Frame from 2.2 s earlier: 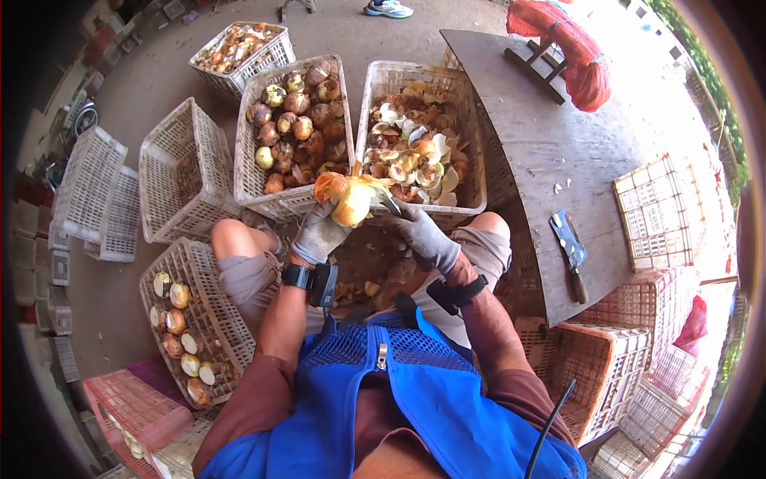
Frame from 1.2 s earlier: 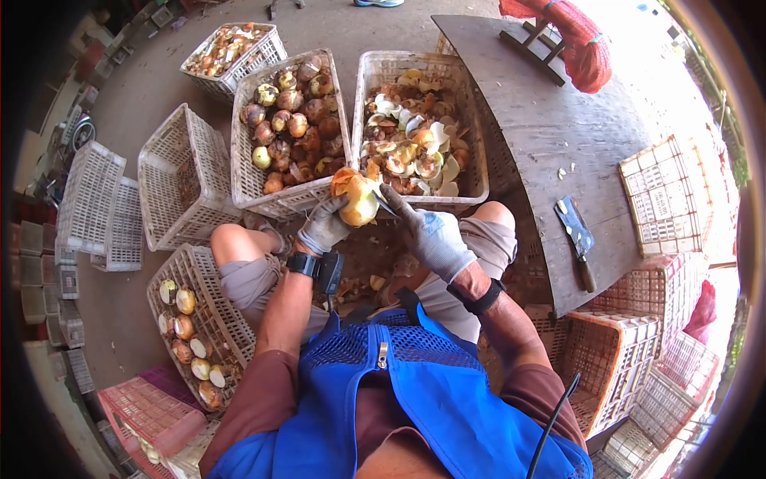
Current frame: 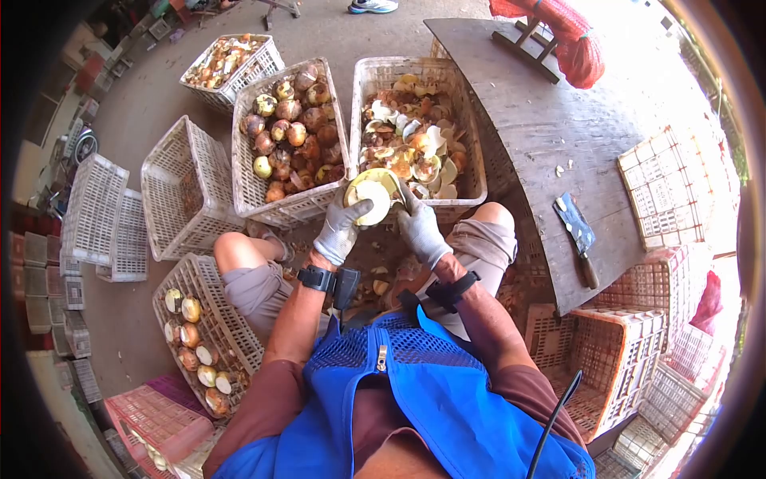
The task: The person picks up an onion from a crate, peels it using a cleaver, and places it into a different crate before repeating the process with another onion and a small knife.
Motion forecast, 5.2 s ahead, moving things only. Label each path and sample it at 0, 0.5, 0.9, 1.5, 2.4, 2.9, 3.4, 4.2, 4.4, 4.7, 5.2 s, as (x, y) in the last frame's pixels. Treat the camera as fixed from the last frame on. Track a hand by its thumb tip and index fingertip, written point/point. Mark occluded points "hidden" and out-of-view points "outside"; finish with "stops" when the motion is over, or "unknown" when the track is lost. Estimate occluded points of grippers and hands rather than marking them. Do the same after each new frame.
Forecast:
small knife: (401, 198) (419, 167) (416, 177) (411, 192) (406, 214) (412, 218) (409, 219) hidden hidden hidden hidden
yellow onion: (369, 201) (370, 193) (374, 188) (371, 194) (377, 214) (378, 223) (382, 229) (330, 202) (259, 222) (149, 356) hidden
left hand: (369, 201)/(367, 179) (359, 195)/(369, 176) (358, 184)/(374, 177) (370, 189)/(367, 175) (370, 208)/(384, 190) (370, 213)/(390, 201) (376, 224)/(393, 201) (303, 198)/(330, 187) (240, 224)/(260, 207) (137, 362)/(140, 347) outside
right hand: (399, 212)/(399, 182) (422, 180)/(422, 147) (441, 164)/(441, 139) (423, 199)/(412, 184) (424, 222)/(404, 191) (432, 230)/(403, 198) (418, 229)/(398, 197) (411, 179)/(403, 166) (376, 177)/(368, 169) (391, 178)/(387, 184) (388, 183)/(380, 184)

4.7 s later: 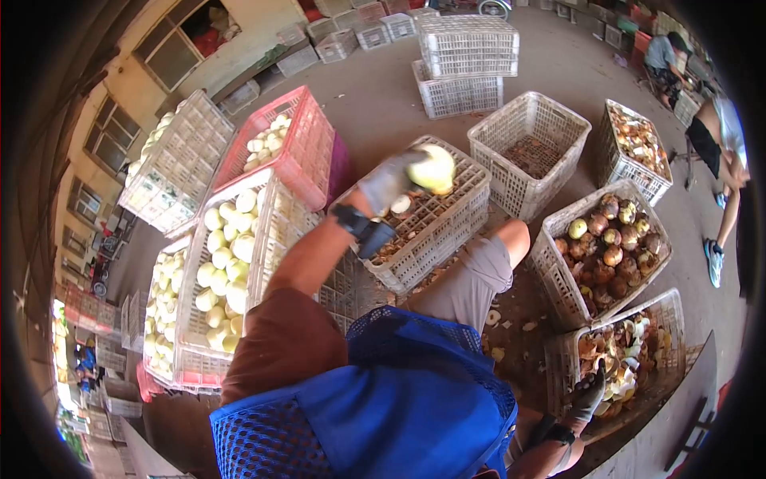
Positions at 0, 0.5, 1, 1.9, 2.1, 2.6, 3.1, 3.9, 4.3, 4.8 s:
small knife: hidden hidden (612, 378) hidden hidden hidden (582, 320) (578, 359) (584, 357) (589, 359)
yellow onion: (377, 207) (377, 207) (377, 207) (377, 207) (380, 205) (380, 198) (549, 241) (588, 322) stops
left hand: (423, 154)/(434, 154) (232, 180)/(235, 184) (580, 203)/(580, 193) (366, 207)/(357, 192) (383, 214)/(376, 191) (389, 205)/(377, 191) (535, 229)/(555, 229) (595, 315)/(604, 315) (592, 325)/(610, 310) (592, 326)/(606, 317)
right hand: (603, 367)/(598, 366) (598, 366)/(596, 358) (605, 375)/(604, 369) (598, 369)/(598, 363) (597, 375)/(597, 370) (597, 376)/(599, 370) (568, 318)/(561, 318) (562, 373)/(604, 353) (569, 364)/(610, 346) (578, 364)/(608, 342)

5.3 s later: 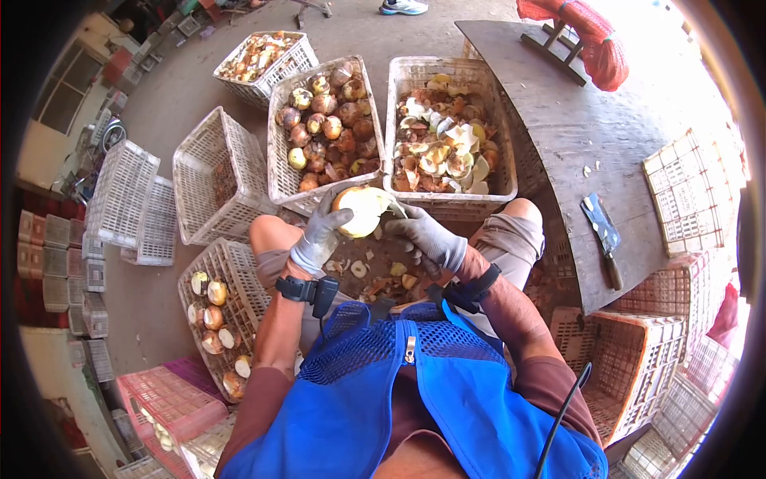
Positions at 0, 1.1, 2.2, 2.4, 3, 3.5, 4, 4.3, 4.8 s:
small knife: (396, 208) (416, 187) (410, 201) (407, 202) (409, 210) (424, 184) (418, 195) (414, 201) (419, 203)
yellow onion: (358, 211) (375, 201) (377, 200) (375, 198) (376, 188) (372, 187) (380, 190) (380, 190) (390, 204)
left hand: (352, 212)/(357, 186) (347, 188)/(381, 185) (369, 190)/(376, 177) (369, 190)/(378, 174) (379, 192)/(370, 168) (350, 188)/(377, 174) (356, 183)/(390, 180) (358, 185)/(390, 179) (389, 207)/(398, 176)
right hand: (390, 228)/(381, 221) (410, 188)/(416, 174) (406, 217)/(396, 196) (398, 215)/(391, 188) (398, 215)/(409, 181) (417, 195)/(419, 205) (476, 160)/(474, 137) (427, 214)/(419, 171) (419, 217)/(409, 179)

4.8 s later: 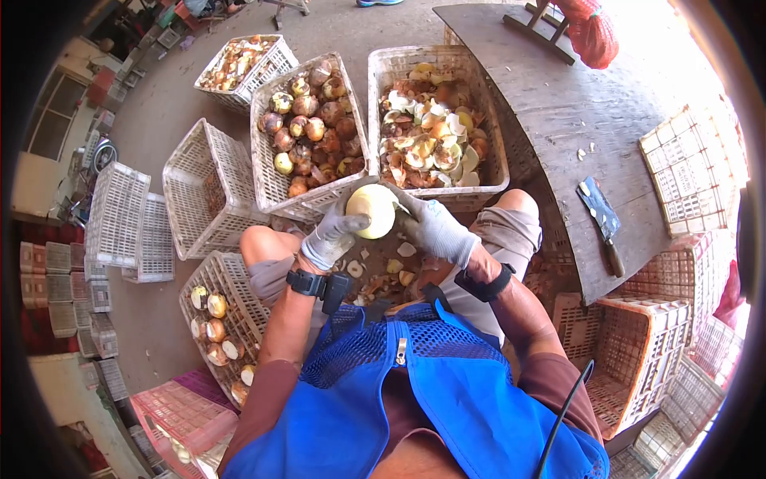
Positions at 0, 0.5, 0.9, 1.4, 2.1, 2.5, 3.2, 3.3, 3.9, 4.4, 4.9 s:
small knife: (401, 207) (405, 209) (438, 165) hidden hidden hidden hidden hidden (423, 176) (399, 212) (396, 208)
yellow onion: (371, 211) (368, 195) (357, 211) (159, 333) hidden hidden hidden hidden hidden hidden hidden
brown-skinned onion: (249, 375) (249, 375) (249, 375) (249, 375) (249, 375) (249, 375) (237, 370) (223, 359) (365, 182) (356, 190) (361, 194)
left hand: (366, 217)/(377, 181) (371, 203)/(365, 171) (371, 232)/(345, 163) (155, 333)/(153, 323) outside/(208, 478) (194, 384)/(191, 378) (241, 362)/(236, 362) (220, 356)/(225, 351) (334, 202)/(343, 161) (333, 190)/(350, 173) (342, 192)/(359, 178)
right hand: (403, 221)/(389, 182) (395, 213)/(400, 172) (429, 167)/(435, 126) (404, 184)/(398, 180) (403, 186)/(398, 186) (418, 183)/(420, 188) (426, 185)/(428, 190) (423, 182)/(424, 187) (392, 192)/(390, 174) (407, 225)/(404, 174) (404, 228)/(400, 177)

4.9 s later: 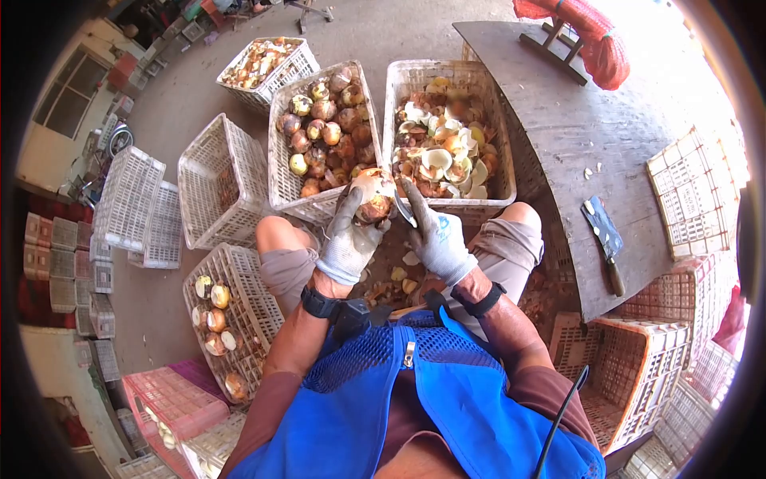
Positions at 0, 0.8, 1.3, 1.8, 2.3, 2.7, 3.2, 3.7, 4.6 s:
small knife: (403, 211) (386, 216) (392, 201) (398, 199) (429, 168) (453, 157) (434, 185) (423, 211) (416, 209)
brown-skinned onion: (371, 195) (362, 191) (361, 188) (368, 190) (392, 213) (401, 206) (388, 194) (396, 203) (389, 193)
left hand: (353, 190)/(371, 179) (356, 192)/(364, 180) (351, 187)/(356, 174) (356, 191)/(361, 175) (384, 215)/(391, 183) (383, 202)/(401, 180) (366, 176)/(394, 174) (381, 187)/(400, 182) (397, 199)/(374, 161)
right hand: (410, 231)/(409, 181) (401, 229)/(404, 181) (389, 218)/(389, 181) (398, 209)/(396, 169) (413, 177)/(418, 158) (441, 161)/(447, 139) (445, 200)/(438, 160) (431, 228)/(422, 184) (408, 216)/(415, 180)

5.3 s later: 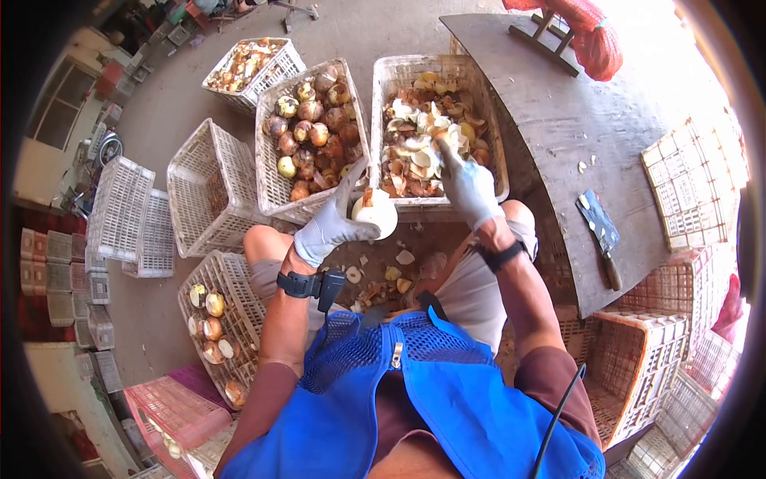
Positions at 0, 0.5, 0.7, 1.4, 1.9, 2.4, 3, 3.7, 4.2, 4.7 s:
small knife: (436, 153) (414, 240) (406, 232) hidden hidden hidden hidden hidden (339, 217) hidden
brown-skinned onion: (375, 216) (384, 237) (380, 233) (303, 226) (184, 478) hidden hidden hidden hidden hidden
orange-skinned onion: (235, 393) (235, 393) (235, 393) (235, 393) (235, 393) (235, 393) (235, 393) (232, 387) (224, 300) (278, 292)
left hand: (382, 242)/(364, 161) (386, 260)/(390, 181) (384, 258)/(387, 174) (301, 245)/(306, 202) (189, 474)/(180, 478) outside (222, 402)/(211, 402) (235, 383)/(226, 385) (220, 306)/(199, 306) (292, 296)/(280, 292)
right hand: (448, 173)/(435, 141) (427, 252)/(405, 207) (415, 244)/(397, 203) (441, 160)/(434, 151) (398, 192)/(390, 187) (399, 191)/(392, 189) (408, 189)/(402, 186) (405, 185)/(401, 183) (335, 238)/(328, 228) (364, 230)/(359, 224)

